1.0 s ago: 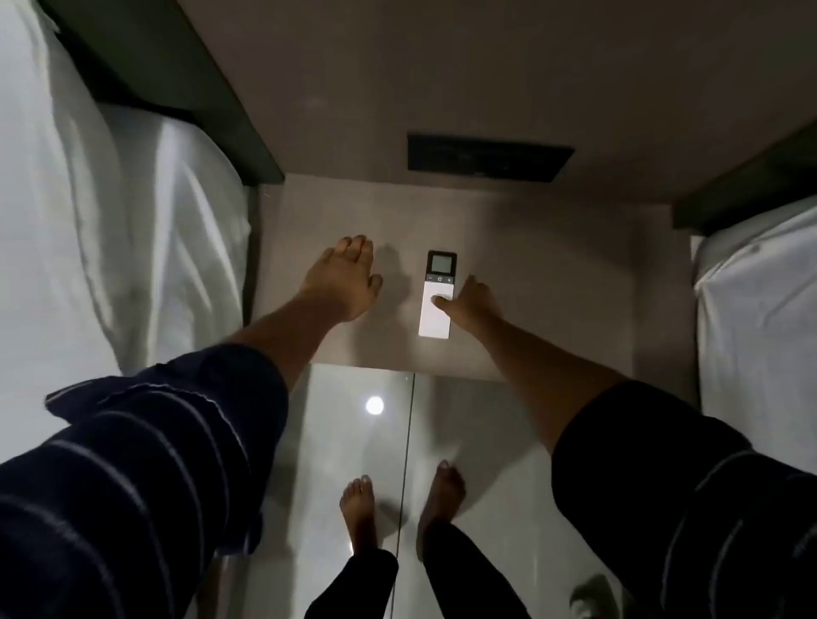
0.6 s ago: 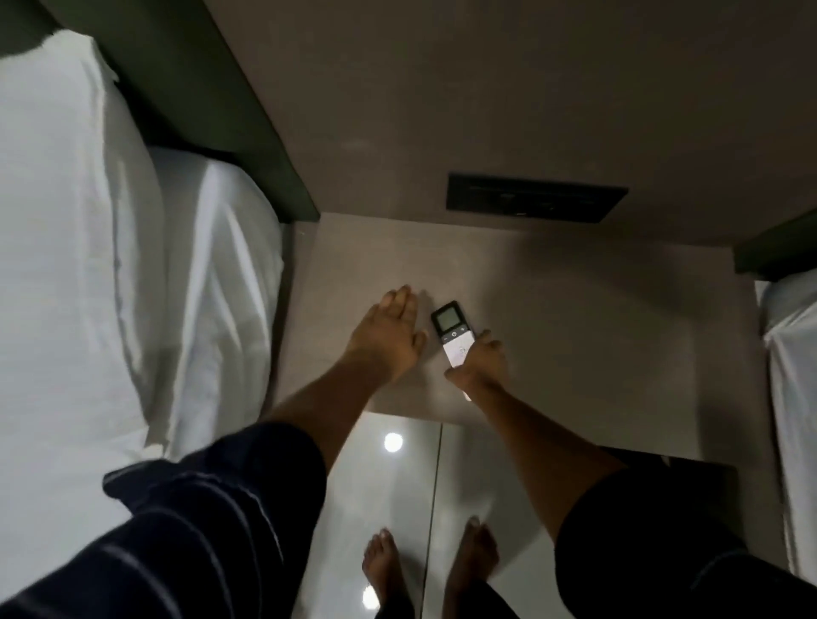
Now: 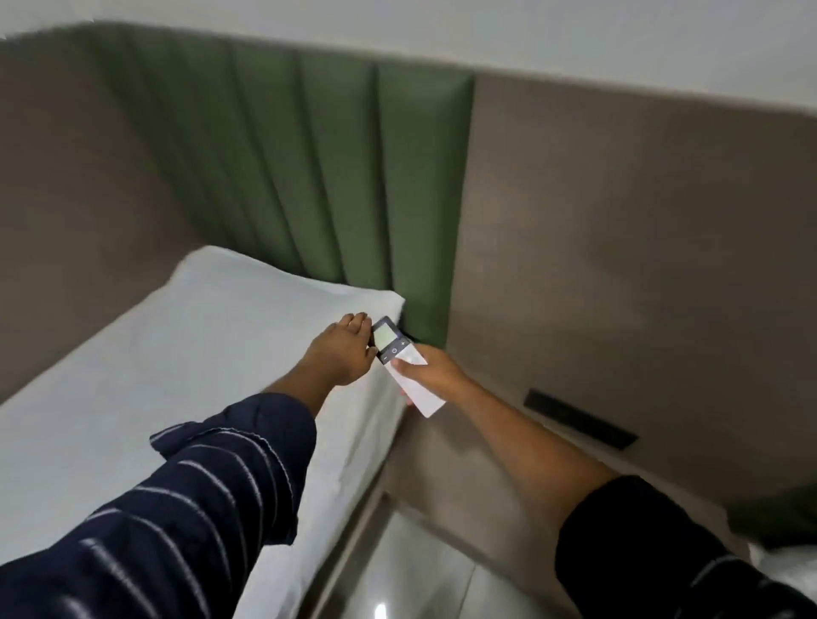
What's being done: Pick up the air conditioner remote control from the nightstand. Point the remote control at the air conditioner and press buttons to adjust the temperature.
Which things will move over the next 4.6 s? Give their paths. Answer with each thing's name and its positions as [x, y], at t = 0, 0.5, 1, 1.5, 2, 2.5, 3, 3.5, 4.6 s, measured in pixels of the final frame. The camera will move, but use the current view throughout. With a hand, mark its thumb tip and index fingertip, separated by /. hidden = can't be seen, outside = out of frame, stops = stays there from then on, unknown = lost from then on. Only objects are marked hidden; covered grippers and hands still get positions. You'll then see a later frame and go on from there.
white air conditioner remote: [407, 366] outside hidden hidden hidden hidden hidden hidden hidden
right hand: [393, 369]/[399, 365] outside unknown

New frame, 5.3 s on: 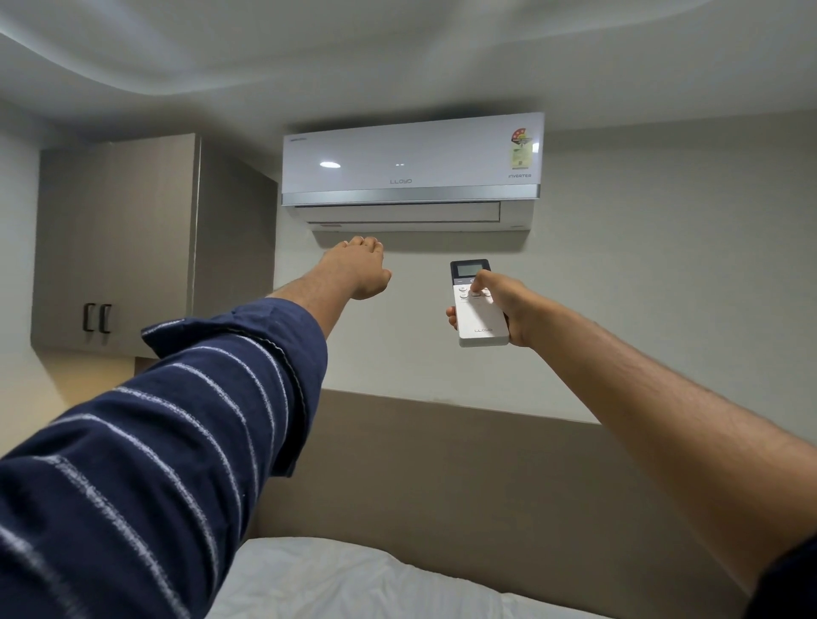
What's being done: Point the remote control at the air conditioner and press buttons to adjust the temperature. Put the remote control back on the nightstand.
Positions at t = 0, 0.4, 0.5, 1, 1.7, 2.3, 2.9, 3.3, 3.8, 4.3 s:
white air conditioner remote: [477, 301] [474, 302] [474, 303] [475, 305] [475, 312] [554, 354] outside outside hidden hidden
left hand: [382, 269]/[373, 240] [380, 272]/[373, 243] [382, 272]/[374, 244] [388, 272]/[379, 244] [386, 277]/[378, 248] [475, 314]/[465, 287] outside outside unknown
right hand: [473, 299]/[461, 302] [468, 298]/[458, 303] [469, 300]/[458, 303] [470, 302]/[462, 306] [470, 309]/[461, 312] [550, 350]/[544, 349] outside outside unknown

